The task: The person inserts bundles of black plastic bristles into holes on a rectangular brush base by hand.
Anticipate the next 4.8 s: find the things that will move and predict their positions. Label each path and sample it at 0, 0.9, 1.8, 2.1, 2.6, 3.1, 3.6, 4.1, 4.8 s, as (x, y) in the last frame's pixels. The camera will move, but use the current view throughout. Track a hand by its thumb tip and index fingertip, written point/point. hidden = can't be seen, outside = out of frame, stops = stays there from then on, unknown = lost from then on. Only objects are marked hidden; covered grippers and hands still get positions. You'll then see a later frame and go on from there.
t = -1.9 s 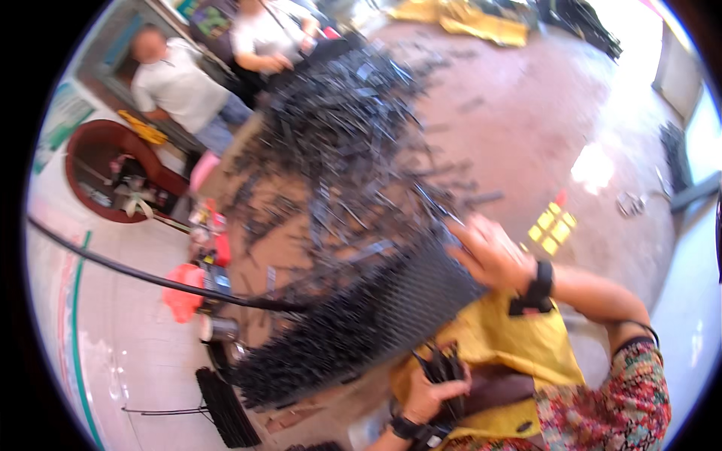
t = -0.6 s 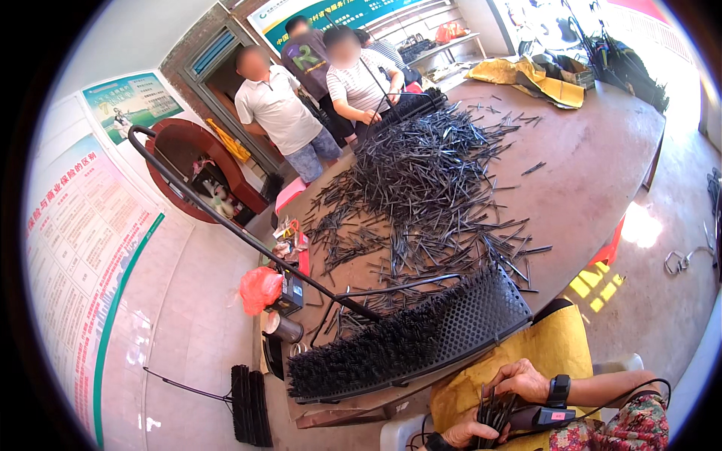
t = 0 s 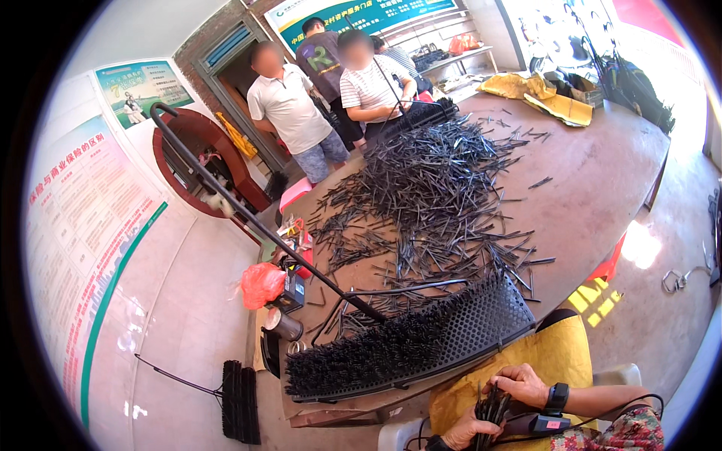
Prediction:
bundle of black plastic bristles: (491, 410) (476, 402) (487, 427) (487, 427) (467, 417) (472, 414) (477, 411) (471, 400) (473, 386)
left hand: (494, 428)/(505, 406) (492, 411)/(492, 399) (496, 437)/(506, 427) (496, 436)/(503, 427) (478, 420)/(481, 415) (481, 423)/(486, 404) (489, 418)/(492, 408) (485, 407)/(485, 394) (489, 393)/(488, 379)
right hand: (495, 380)/(490, 388) (486, 383)/(490, 357) (482, 393)/(473, 391) (483, 394)/(480, 381) (692, 184)/(699, 153) (698, 215)/(705, 179) (643, 276)/(645, 250) (519, 399)/(515, 385) (492, 377)/(490, 373)

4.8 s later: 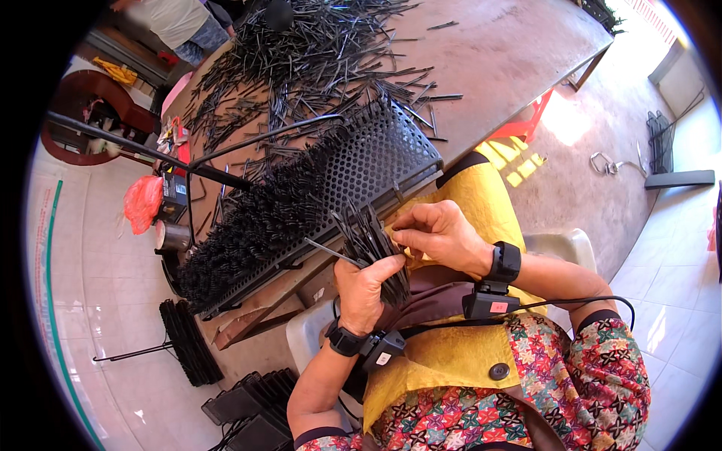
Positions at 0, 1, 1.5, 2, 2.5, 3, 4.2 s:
left hand: (398, 259)/(393, 240) (400, 273)/(394, 252) (396, 272)/(390, 248) (398, 270)/(395, 252) (394, 262)/(393, 248) (385, 263)/(385, 255) (389, 255)/(386, 250)
right hand: (397, 236)/(394, 231) (338, 131)/(338, 124) (350, 177)/(353, 150) (387, 221)/(390, 208) (389, 214)/(387, 201) (401, 135)/(402, 141) (434, 181)/(420, 165)

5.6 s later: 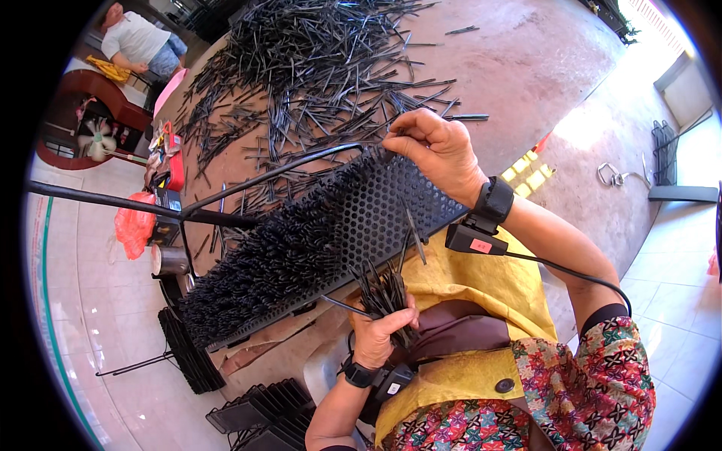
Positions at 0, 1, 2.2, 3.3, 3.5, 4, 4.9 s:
right hand: (389, 143)/(395, 130) (369, 152)/(394, 143) (394, 151)/(388, 139) (374, 155)/(369, 139) (373, 161)/(362, 145) (398, 265)/(393, 250) (420, 160)/(421, 149)

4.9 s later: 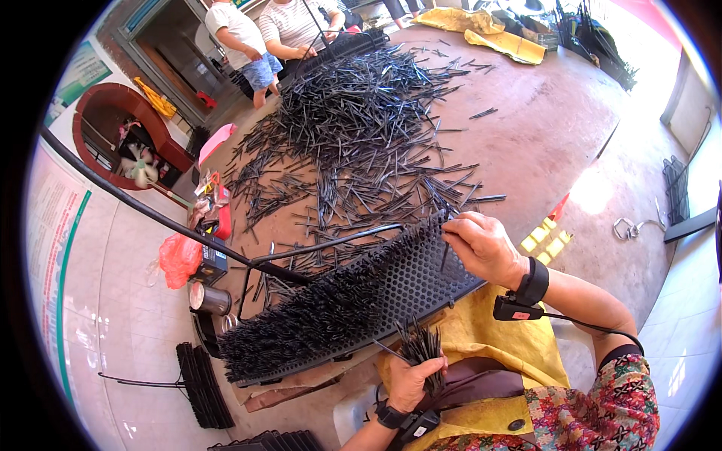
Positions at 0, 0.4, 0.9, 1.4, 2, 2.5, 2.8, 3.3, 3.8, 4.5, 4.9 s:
black plastic bristle strand: (446, 253) (438, 222) hidden hidden hidden hidden hidden hidden hidden hidden hidden
black plastic bristle strand: hidden hidden (442, 338) (441, 336) (403, 236) hidden hidden hidden hidden hidden hidden
black plastic bristle strand: hidden hidden hidden hidden hidden hidden hidden hidden hidden (435, 331) (454, 296)
right hand: (449, 238)/(449, 230) (443, 217)/(443, 208) (423, 230)/(420, 220) (441, 312)/(442, 300) (411, 240)/(411, 229) (404, 255)/(380, 240) (403, 260)/(378, 241) (402, 278)/(399, 264) (430, 324)/(431, 318) (441, 328)/(444, 320) (468, 279)/(470, 273)

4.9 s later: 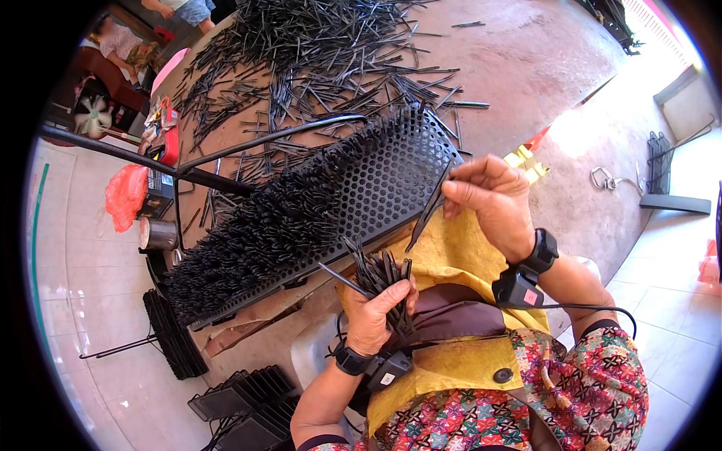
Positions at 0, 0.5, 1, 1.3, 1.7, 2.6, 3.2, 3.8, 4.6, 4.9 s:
bundle of black plastic bristles: (384, 283) (380, 276) (388, 281) (385, 280) (378, 280) (375, 281) (345, 282) (383, 280) (374, 290) (367, 289)
black plastic bristle strand: (430, 206) (404, 260) (396, 127) hidden hidden hidden hidden hidden hidden hidden
black plastic bristle strand: hidden hidden hidden hidden hidden hidden hidden hidden (402, 278) (392, 189)
left hand: (406, 283)/(400, 269) (402, 277)/(390, 256) (414, 286)/(404, 271) (413, 286)/(403, 274) (407, 285)/(394, 268) (396, 278)/(384, 263) (365, 266)/(352, 255) (394, 272)/(388, 256) (399, 288)/(393, 274) (389, 285)/(381, 272)
right hand: (448, 187)/(451, 180) (410, 249)/(409, 240) (403, 126)/(408, 118) (369, 132)/(375, 125) (373, 176)/(362, 154) (413, 261)/(413, 252) (488, 198)/(491, 190) (427, 309)/(423, 298) (404, 257)/(401, 247) (405, 170)/(409, 157)

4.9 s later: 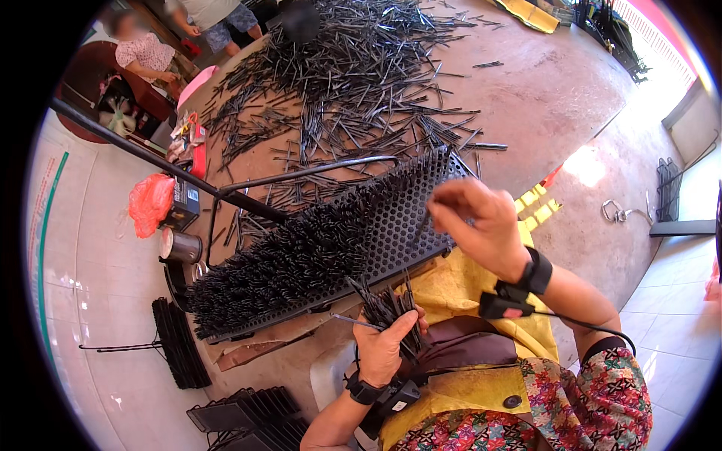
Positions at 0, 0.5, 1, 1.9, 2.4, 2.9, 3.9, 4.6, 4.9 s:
bundle of black plastic bristles: (391, 316) (394, 313) (394, 315) (392, 313) (383, 313) (382, 312) (400, 312) (421, 323) hidden
left hand: (412, 313)/(405, 300) (414, 313)/(404, 298) (415, 310)/(417, 307) (411, 314)/(401, 297) (405, 311)/(394, 297) (405, 309)/(395, 297) (425, 314)/(419, 305) (447, 336)/(443, 327) (456, 368)/(458, 358)
right hand: (435, 210)/(439, 198) (395, 200)/(389, 191) (392, 211)/(384, 199) (419, 187)/(421, 173) (390, 192)/(380, 178) (397, 223)/(390, 209) (408, 198)/(394, 179) (387, 291)/(383, 258) (407, 334)/(412, 326)

